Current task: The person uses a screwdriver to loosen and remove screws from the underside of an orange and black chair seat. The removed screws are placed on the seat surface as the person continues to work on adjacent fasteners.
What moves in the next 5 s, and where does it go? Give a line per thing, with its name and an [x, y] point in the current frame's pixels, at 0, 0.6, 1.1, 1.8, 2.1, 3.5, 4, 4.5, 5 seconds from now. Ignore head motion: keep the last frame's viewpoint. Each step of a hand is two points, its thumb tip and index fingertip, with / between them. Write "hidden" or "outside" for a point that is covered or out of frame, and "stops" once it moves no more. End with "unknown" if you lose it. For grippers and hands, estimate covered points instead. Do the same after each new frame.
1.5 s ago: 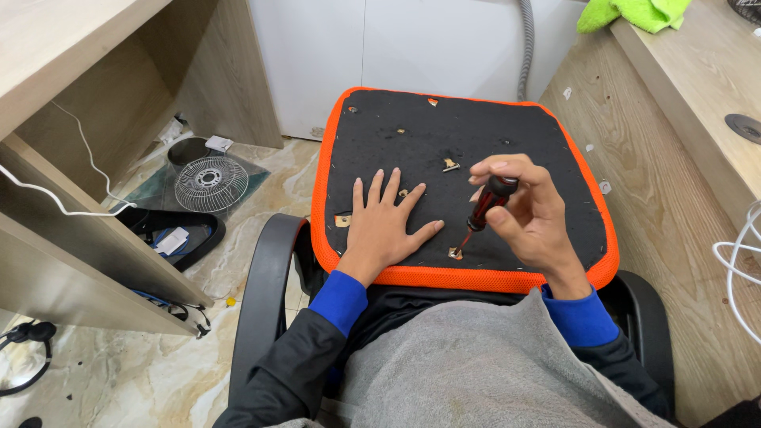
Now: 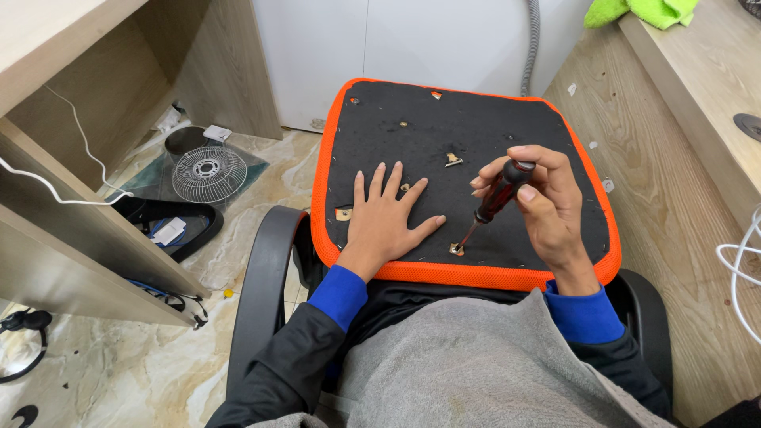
right hand: [519, 189]/[515, 155] [504, 193]/[513, 158] [510, 185]/[517, 150] [507, 188]/[520, 156] [523, 188]/[519, 155] [505, 194]/[517, 160] [511, 188]/[518, 152] [517, 184]/[524, 149] [517, 188]/[527, 148]

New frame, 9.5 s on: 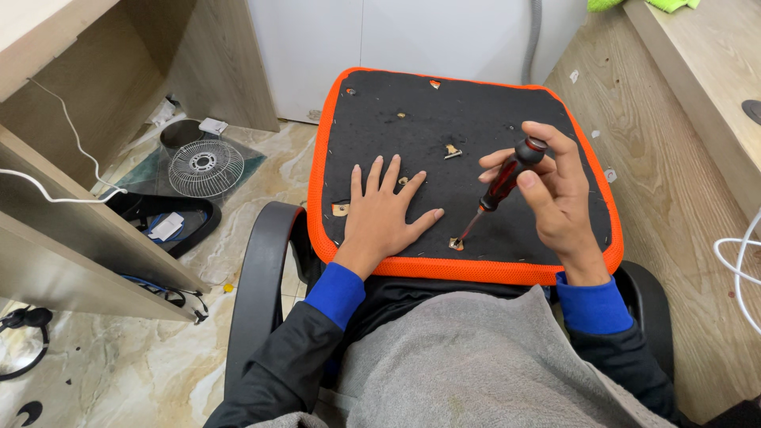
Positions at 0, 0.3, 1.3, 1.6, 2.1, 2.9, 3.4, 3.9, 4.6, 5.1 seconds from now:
right hand: [522, 175]/[527, 130] [516, 179]/[526, 133] [520, 174]/[522, 134] [526, 171]/[528, 137] [522, 171]/[526, 133] [525, 169]/[529, 132] [525, 176]/[531, 140] [509, 186]/[529, 144] [523, 186]/[540, 151] [534, 187]/[536, 149]

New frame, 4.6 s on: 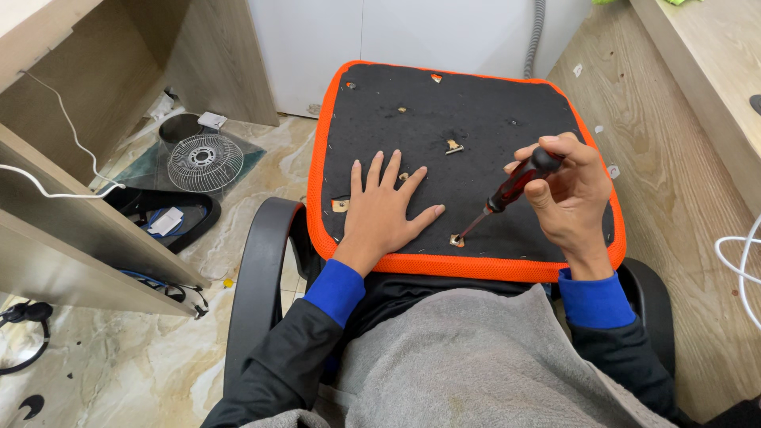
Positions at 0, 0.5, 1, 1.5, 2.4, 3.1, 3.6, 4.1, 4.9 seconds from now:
right hand: [526, 184]/[544, 147] [537, 184]/[540, 145] [535, 177]/[546, 132] [552, 169]/[548, 131] [600, 164]/[537, 173] [547, 172]/[533, 144] [509, 180]/[527, 141] [503, 182]/[529, 133] [511, 179]/[522, 139]

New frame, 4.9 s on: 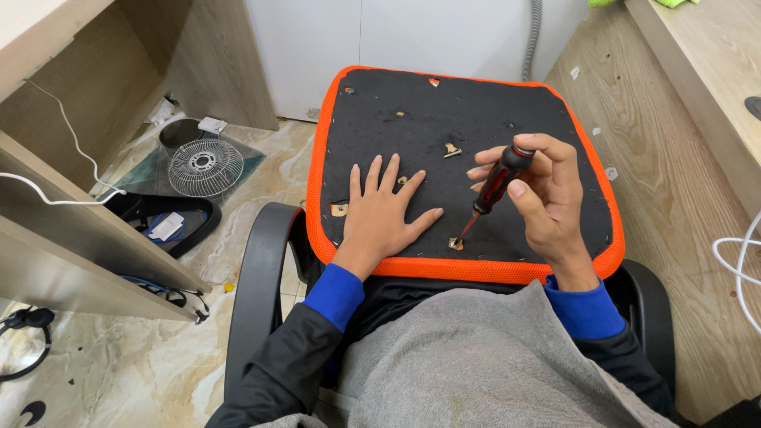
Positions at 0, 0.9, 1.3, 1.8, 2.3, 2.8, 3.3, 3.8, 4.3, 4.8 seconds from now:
right hand: [507, 181]/[518, 141] [505, 184]/[528, 143] [503, 184]/[522, 139] [501, 185]/[520, 144] [512, 186]/[521, 149] [502, 187]/[505, 143] [488, 191]/[500, 146] [494, 178]/[511, 131] [512, 167]/[524, 124] [519, 176]/[522, 138]

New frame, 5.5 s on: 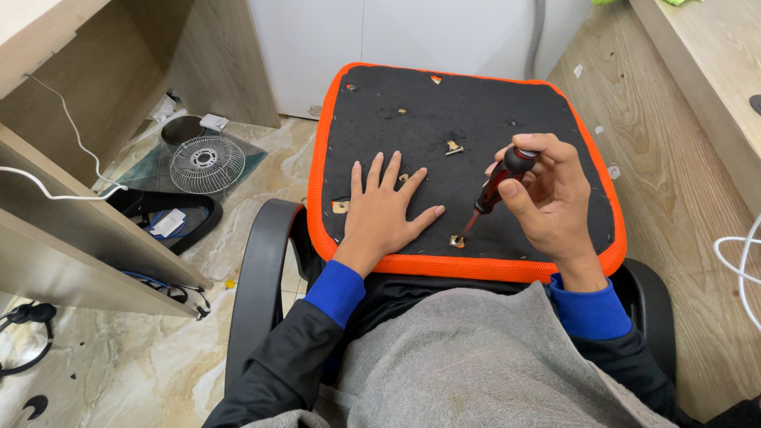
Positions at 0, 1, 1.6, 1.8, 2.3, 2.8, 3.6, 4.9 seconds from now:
left hand: [441, 211]/[422, 170] [397, 192]/[353, 147] [403, 195]/[363, 152] [403, 192]/[364, 150] [408, 194]/[373, 151] [447, 245]/[456, 207] [444, 214]/[443, 184] [440, 222]/[442, 196]
right hand: [505, 185]/[519, 144] [513, 181]/[517, 145] [510, 180]/[525, 141] [513, 180]/[520, 139] [510, 191]/[516, 147] [509, 187]/[518, 146] [526, 182]/[532, 147] [496, 194]/[521, 125]

